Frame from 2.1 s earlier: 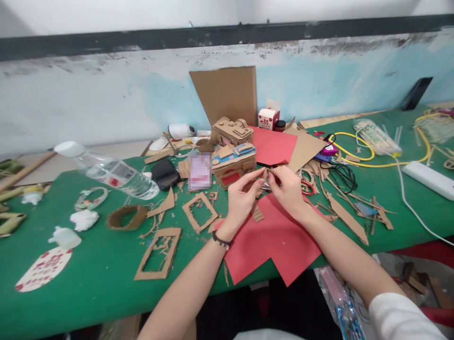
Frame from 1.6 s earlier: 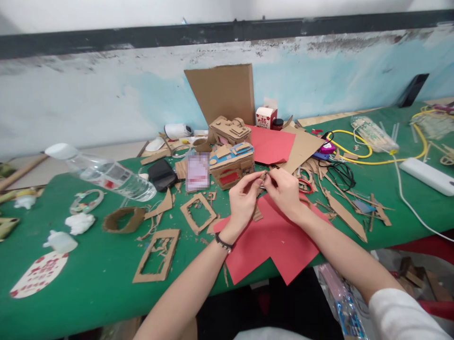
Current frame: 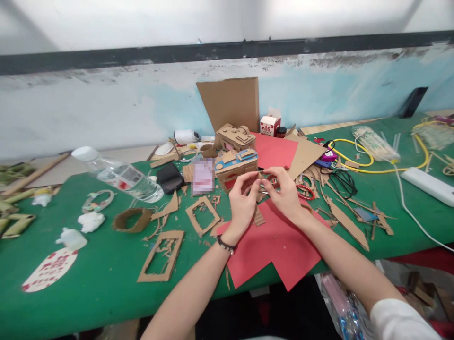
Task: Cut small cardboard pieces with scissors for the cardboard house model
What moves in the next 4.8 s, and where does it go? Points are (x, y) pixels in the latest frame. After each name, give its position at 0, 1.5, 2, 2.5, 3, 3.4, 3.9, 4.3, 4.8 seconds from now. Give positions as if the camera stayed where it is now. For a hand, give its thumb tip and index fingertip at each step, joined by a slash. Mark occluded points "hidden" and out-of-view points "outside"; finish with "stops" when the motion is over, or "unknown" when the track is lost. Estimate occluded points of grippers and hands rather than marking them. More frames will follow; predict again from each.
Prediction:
left hand: (261, 180)/(257, 175) (261, 179)/(255, 172) (265, 182)/(262, 178) (262, 182)/(256, 185) (263, 180)/(264, 181) (259, 179)/(261, 186) (259, 180)/(254, 180) (249, 174)/(253, 181) (255, 177)/(261, 176)
right hand: (263, 181)/(262, 173) (264, 178)/(262, 169) (268, 174)/(269, 182) (262, 184)/(260, 182) (267, 180)/(264, 178) (262, 184)/(259, 182) (261, 186)/(259, 179) (265, 184)/(255, 181) (262, 186)/(255, 180)

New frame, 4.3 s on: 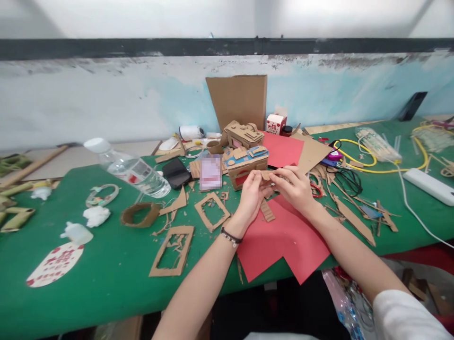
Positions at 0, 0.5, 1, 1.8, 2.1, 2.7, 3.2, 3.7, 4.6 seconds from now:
plain brown cardboard model: (244, 136) (244, 136) (244, 136) (244, 136) (244, 136) (244, 136) (247, 137) (245, 125) (249, 131)
left hand: (264, 170)/(265, 177) (269, 173)/(272, 173) (273, 175)/(277, 172) (271, 179)/(277, 175) (271, 179)/(276, 175) (230, 129)/(232, 120) (240, 145)/(243, 129) (241, 138)/(240, 121) (244, 144)/(244, 125)
right hand: (277, 181)/(267, 177) (274, 182)/(268, 176) (277, 183)/(270, 178) (276, 178)/(275, 178) (275, 180)/(275, 182) (279, 178)/(277, 178) (273, 182)/(270, 183) stops

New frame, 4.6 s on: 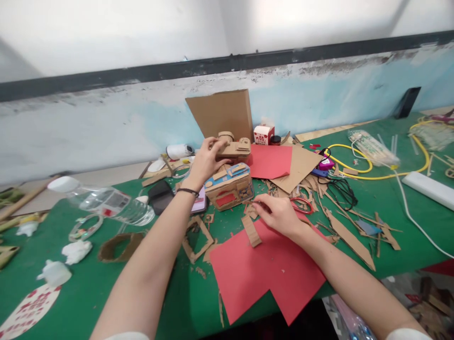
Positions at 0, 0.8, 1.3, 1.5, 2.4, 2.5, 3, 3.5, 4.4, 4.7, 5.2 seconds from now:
small thin cardboard piece: (251, 204) (254, 195) (252, 202) (252, 203) (250, 203) (249, 204) (249, 204) (250, 206) stops
left hand: (229, 161)/(227, 142) (212, 174)/(211, 177) (249, 208)/(249, 203) (252, 211)/(252, 202) (247, 208)/(249, 201) (246, 209)/(250, 202) (244, 210)/(248, 201) (244, 216)/(250, 210) (244, 214)/(249, 210) (249, 215)/(248, 206) (248, 216)/(246, 207)
right hand: (254, 204)/(253, 205) (258, 197)/(258, 195) (257, 199)/(254, 198) (256, 201)/(252, 201) (252, 207)/(249, 202) (252, 208)/(250, 202) (252, 208)/(250, 205) (253, 208)/(251, 204) (252, 211)/(249, 209) (252, 210)/(247, 208) (253, 211)/(245, 207)

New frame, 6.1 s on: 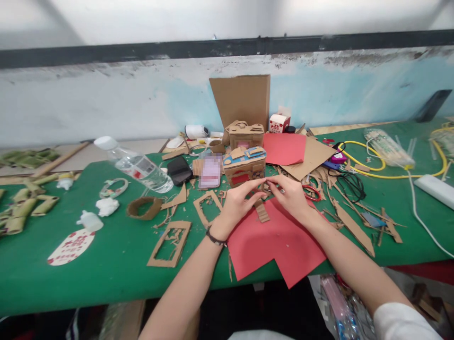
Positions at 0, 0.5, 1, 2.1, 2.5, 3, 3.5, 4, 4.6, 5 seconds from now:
small thin cardboard piece: (267, 182) (264, 183) (265, 183) (262, 185) (261, 185) (266, 187) (294, 165) hidden hidden hidden
short corrugated cardboard strip: (262, 211) (262, 211) (262, 211) (262, 211) (262, 211) (262, 211) (262, 211) (260, 210) (262, 187) (260, 188)
left hand: (265, 196)/(265, 180) (260, 190)/(265, 179) (262, 190)/(265, 177) (259, 187)/(261, 184) (259, 185)/(261, 183) (267, 192)/(266, 190) (249, 182)/(249, 198) (247, 180)/(251, 181) (259, 186)/(261, 184) (257, 186)/(258, 185)
right hand: (270, 183)/(263, 181) (267, 186)/(263, 184) (268, 185)/(263, 182) (266, 189)/(263, 188) (264, 189)/(260, 188) (266, 183)/(267, 189) (285, 165)/(285, 164) (253, 212)/(253, 195) (266, 186)/(267, 182) (262, 190)/(261, 190)

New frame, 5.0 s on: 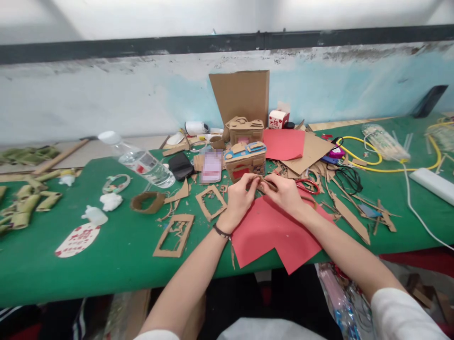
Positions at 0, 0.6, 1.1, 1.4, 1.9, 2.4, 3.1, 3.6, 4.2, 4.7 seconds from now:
short corrugated cardboard strip: (261, 180) (268, 179) (263, 174) (245, 184) (247, 178) (251, 180) (259, 176) (258, 176) (260, 175) (262, 180)
left hand: (258, 179)/(258, 178) (264, 187)/(266, 178) (261, 177)/(259, 177) (233, 168)/(234, 177) (243, 174)/(242, 179) (247, 175)/(247, 176) (259, 179)/(252, 177) (258, 179)/(255, 174) (262, 181)/(259, 179) (260, 179)/(259, 180)
right hand: (263, 183)/(262, 184) (268, 180)/(268, 182) (270, 172)/(270, 167) (264, 179)/(267, 176) (259, 193)/(257, 183) (254, 189)/(251, 175) (262, 181)/(263, 182) (263, 181)/(264, 184) (264, 181)/(266, 179) (262, 182)/(266, 180)

